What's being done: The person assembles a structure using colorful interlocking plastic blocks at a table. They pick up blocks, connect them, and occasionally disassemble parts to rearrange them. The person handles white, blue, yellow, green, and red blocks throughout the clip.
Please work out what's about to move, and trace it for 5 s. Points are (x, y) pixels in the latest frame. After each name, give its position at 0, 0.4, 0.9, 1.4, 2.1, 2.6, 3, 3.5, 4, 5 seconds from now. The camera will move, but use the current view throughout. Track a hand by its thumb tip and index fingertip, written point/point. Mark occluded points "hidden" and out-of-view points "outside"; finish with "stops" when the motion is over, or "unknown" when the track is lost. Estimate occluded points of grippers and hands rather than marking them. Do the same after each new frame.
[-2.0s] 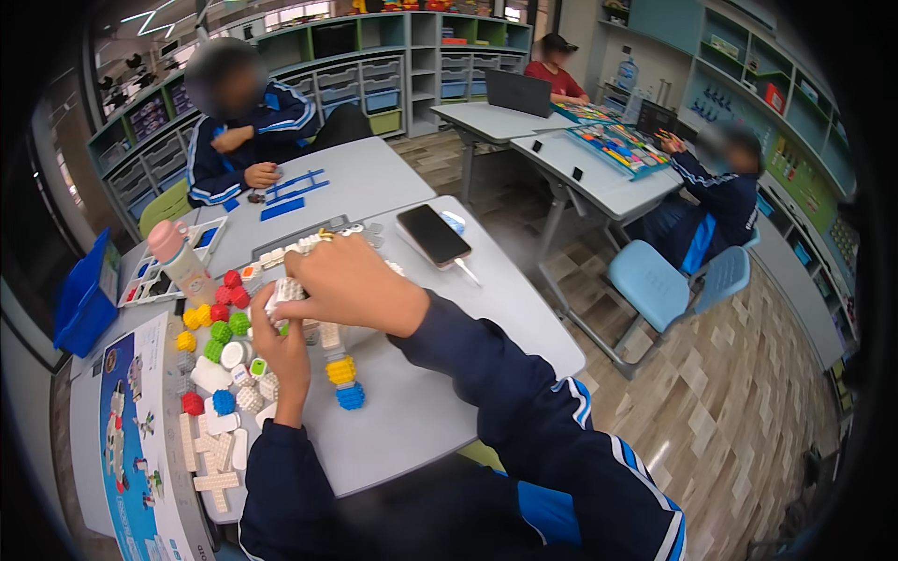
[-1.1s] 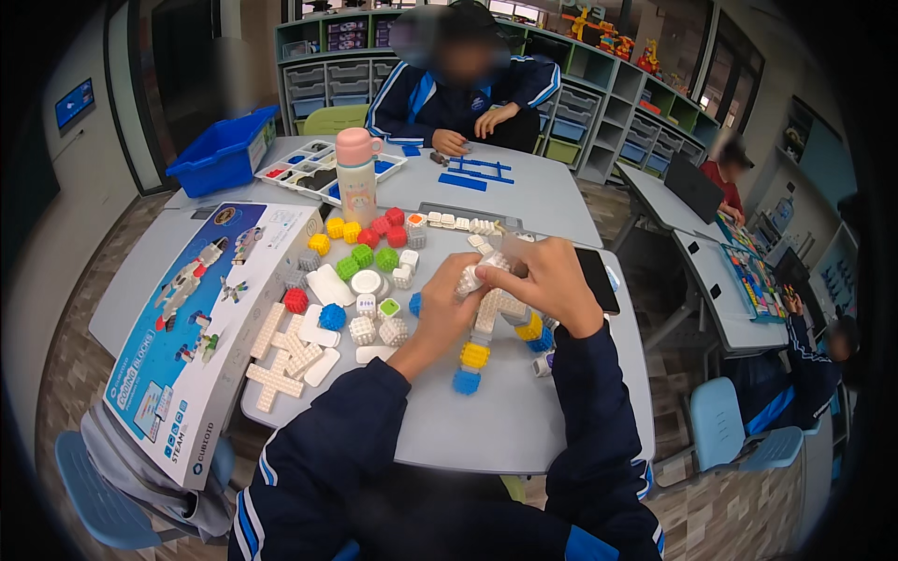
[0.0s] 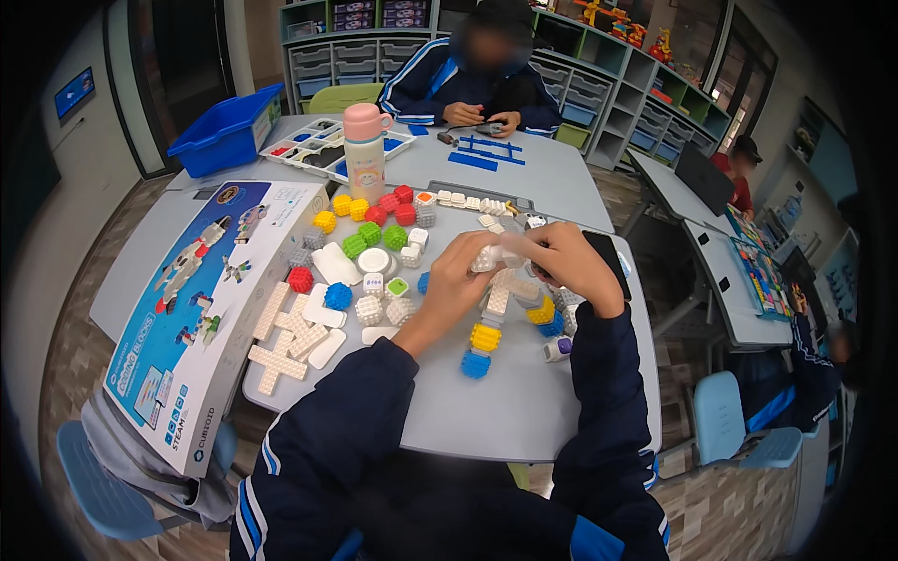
white block with blue face: (487, 258) (483, 252) (492, 256) (490, 259) (493, 264) (490, 269) (479, 255) (476, 247) (477, 248) (469, 242)
left hand: (501, 266)/(499, 237) (500, 261)/(492, 232) (508, 269)/(498, 240) (500, 267)/(501, 238) (480, 272)/(500, 242) (513, 285)/(503, 249) (471, 223)/(499, 280) (466, 217)/(495, 266) (505, 254)/(491, 254) (501, 247)/(488, 250)
right hand: (504, 245)/(527, 265) (505, 268)/(514, 233) (514, 268)/(521, 236) (503, 249)/(532, 262) (508, 236)/(529, 280) (508, 237)/(525, 269) (505, 247)/(516, 247) (501, 254)/(501, 222) (498, 229)/(504, 247) (478, 469)/(492, 455)

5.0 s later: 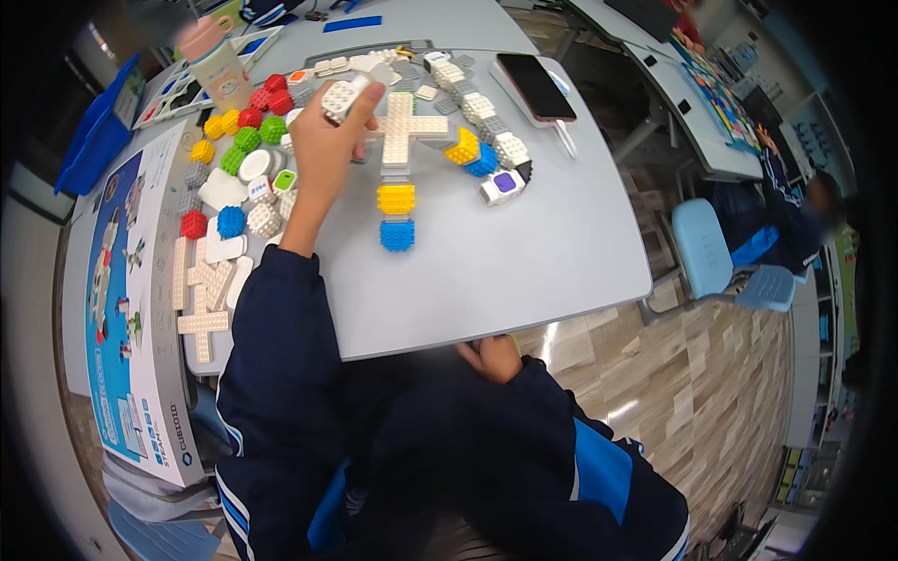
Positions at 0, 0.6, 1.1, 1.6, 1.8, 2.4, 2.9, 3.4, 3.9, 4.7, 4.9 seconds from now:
white block with blue face: (342, 98) (328, 103) (296, 104) (386, 158) (462, 224) (594, 285) (589, 294) (643, 254) (629, 209) (302, 107) (304, 105)
small gray connector: hidden hidden hidden (503, 195) (503, 195) (503, 195) (538, 197) (591, 202) (674, 216) (360, 100) (360, 100)
left hand: (381, 89)/(372, 100) (360, 93)/(353, 102) (325, 97)/(320, 99) (433, 164)/(403, 141) (499, 247)/(465, 204) (595, 286)/(608, 262) (607, 292)/(602, 286) (638, 275)/(640, 255) (633, 229)/(626, 198) (319, 108)/(317, 102) (316, 104)/(317, 96)
right hand: (457, 346)/(468, 326) (519, 361)/(524, 358) (528, 356)/(528, 364) (496, 348)/(493, 350) (484, 345)/(480, 346) (488, 233)/(489, 222) (470, 198)/(479, 201) (523, 295)/(529, 295) (676, 197)/(673, 197) (384, 73)/(375, 66) (390, 81)/(372, 76)

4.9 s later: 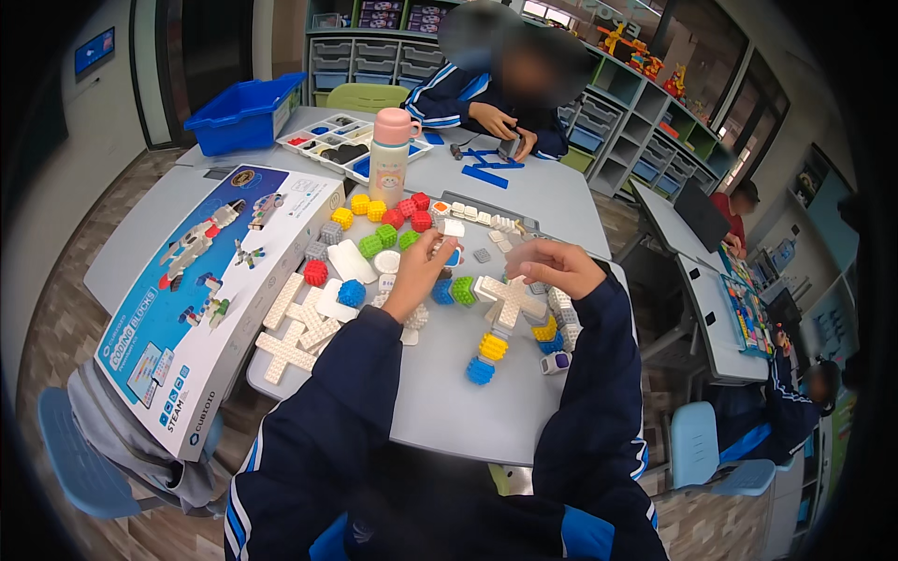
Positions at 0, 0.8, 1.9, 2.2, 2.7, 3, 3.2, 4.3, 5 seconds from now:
white block with blue face: (450, 241) (440, 259) (455, 275) stops
white cross-shaped plate: (512, 297) (512, 297) (518, 308) (554, 288) (536, 295) (522, 303) (520, 305) (525, 301) (534, 315)
yellow and blue block pair: (487, 359) (487, 359) (490, 381) (516, 356) (499, 359) (493, 364) (491, 364) (475, 359) (467, 359)
yellow and blue block pair: (547, 335) (547, 335) hidden hidden hidden hidden hidden (529, 335) (524, 336)
green and blue block leg: (459, 290) (459, 290) (468, 307) (473, 311) (474, 324) (453, 308) stops
green and blue block leg: hidden hidden (513, 278) (542, 264) (544, 261) (545, 260) (540, 260) (556, 283) hidden
left hand: (459, 245)/(458, 236) (452, 273)/(444, 253) (484, 311)/(481, 286) (486, 322)/(484, 295) (502, 317)/(504, 291) (523, 326)/(519, 330) (515, 319)/(512, 333) (521, 313)/(516, 334) (515, 307)/(506, 346)
right hand: (523, 261)/(509, 249) (511, 275)/(517, 264) (516, 324)/(529, 308) (545, 306)/(552, 296) (529, 312)/(543, 299) (519, 322)/(538, 304) (515, 325)/(533, 305) (563, 306)/(586, 266) (554, 316)/(564, 307)

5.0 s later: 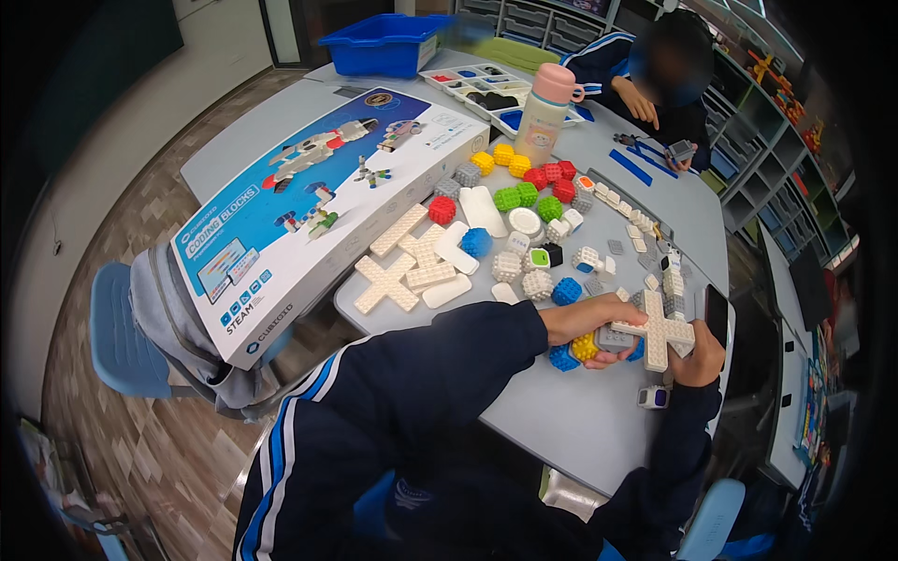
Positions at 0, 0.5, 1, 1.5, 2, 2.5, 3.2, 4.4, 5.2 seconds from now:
white cross-shaped plate: (655, 330) (646, 305) (671, 258) (383, 264) (409, 273) (382, 282) stops
yellow and blue block pair: (575, 352) (580, 346) (584, 338) (596, 333) (594, 335) (590, 329) (612, 336) (608, 346) (586, 368)
yellow and blue block pair: (633, 348) (617, 351) (614, 350) (619, 351) (616, 350) (618, 349) (620, 349) (623, 338) (623, 338)
gray studded cube: (613, 337) (613, 325) (619, 301) (617, 299) (614, 297) (612, 295) (639, 314) (643, 327) (629, 315)
left hand: (644, 314)/(620, 353) (637, 301)/(624, 335) (618, 256)/(632, 315) (630, 261)/(636, 314) (632, 265)/(636, 314) (621, 272)/(633, 286) (633, 298)/(624, 335) (622, 355)/(619, 331) (632, 314)/(616, 314)
right hand: (667, 337)/(679, 332) (651, 338)/(664, 308) (666, 295)/(682, 279) (402, 284)/(411, 260) (400, 302)/(411, 281) (572, 319)/(592, 313) (642, 302)/(630, 326) (669, 295)/(651, 320) (643, 304)/(624, 333)

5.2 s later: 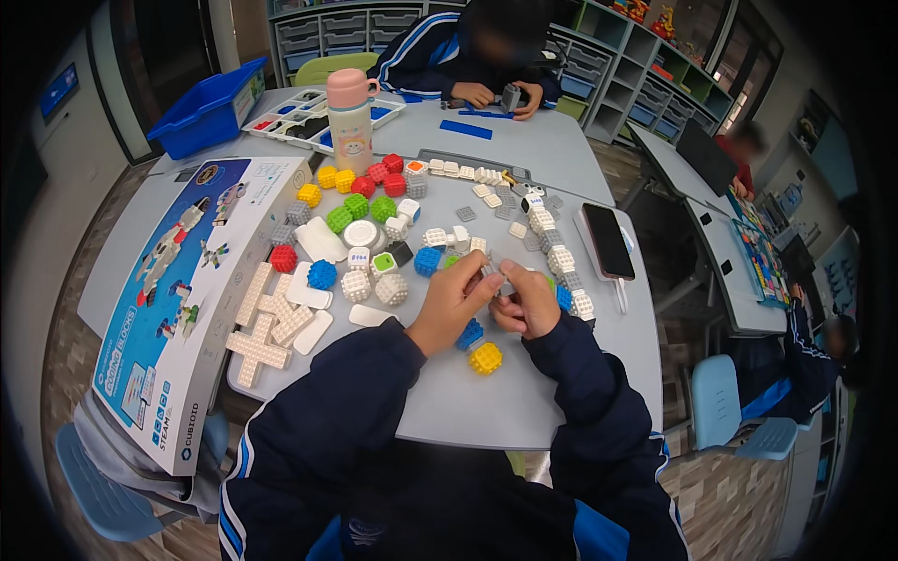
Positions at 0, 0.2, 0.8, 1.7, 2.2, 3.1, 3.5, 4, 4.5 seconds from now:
gray studded cube: (495, 276) (501, 280) (527, 258) (482, 229) (417, 192) (418, 196) (420, 199) (419, 194) (444, 201)
left hand: (495, 275)/(483, 282) (493, 270)/(479, 287) (494, 262)/(492, 273) (483, 221)/(494, 223) (429, 189)/(435, 197) (431, 187)/(432, 201) (436, 188)/(435, 204) (437, 187)/(434, 203) (455, 201)/(444, 192)
right hand: (505, 260)/(499, 295) (507, 259)/(497, 297) (538, 239)/(528, 281) (492, 253)/(487, 226) (520, 232)/(528, 220) (498, 242)/(511, 232) (485, 234)/(504, 229) (493, 200)/(505, 188) (465, 174)/(459, 168)

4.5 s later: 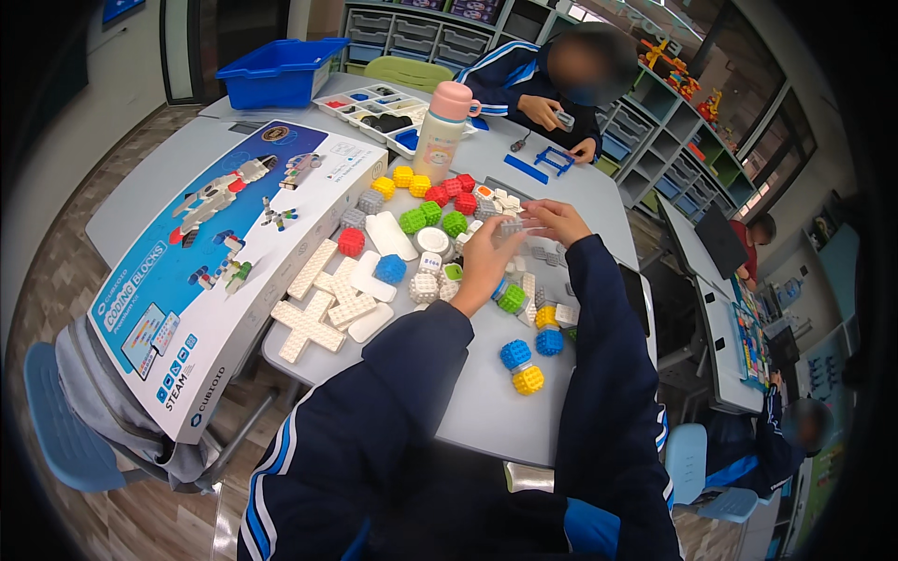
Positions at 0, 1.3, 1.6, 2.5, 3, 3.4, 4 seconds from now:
yellow and blue block pair: (549, 331) (549, 331) (548, 317) (550, 283) (546, 274) (553, 297) (556, 310)
gray studded cube: (544, 300) (544, 300) (546, 285) (562, 263) (577, 248) (567, 256) hidden
left hand: (524, 235)/(512, 224) (514, 272)/(511, 261) (516, 268)/(513, 258) (560, 287)/(543, 275) (554, 274)/(544, 275) (554, 266)/(554, 274) (558, 274)/(562, 287)
right hand: (529, 211)/(521, 205) (540, 278)/(541, 273) (540, 289)/(542, 275) (541, 253)/(560, 268) (573, 222)/(565, 246) (548, 242)/(559, 264) (543, 241)/(541, 266)

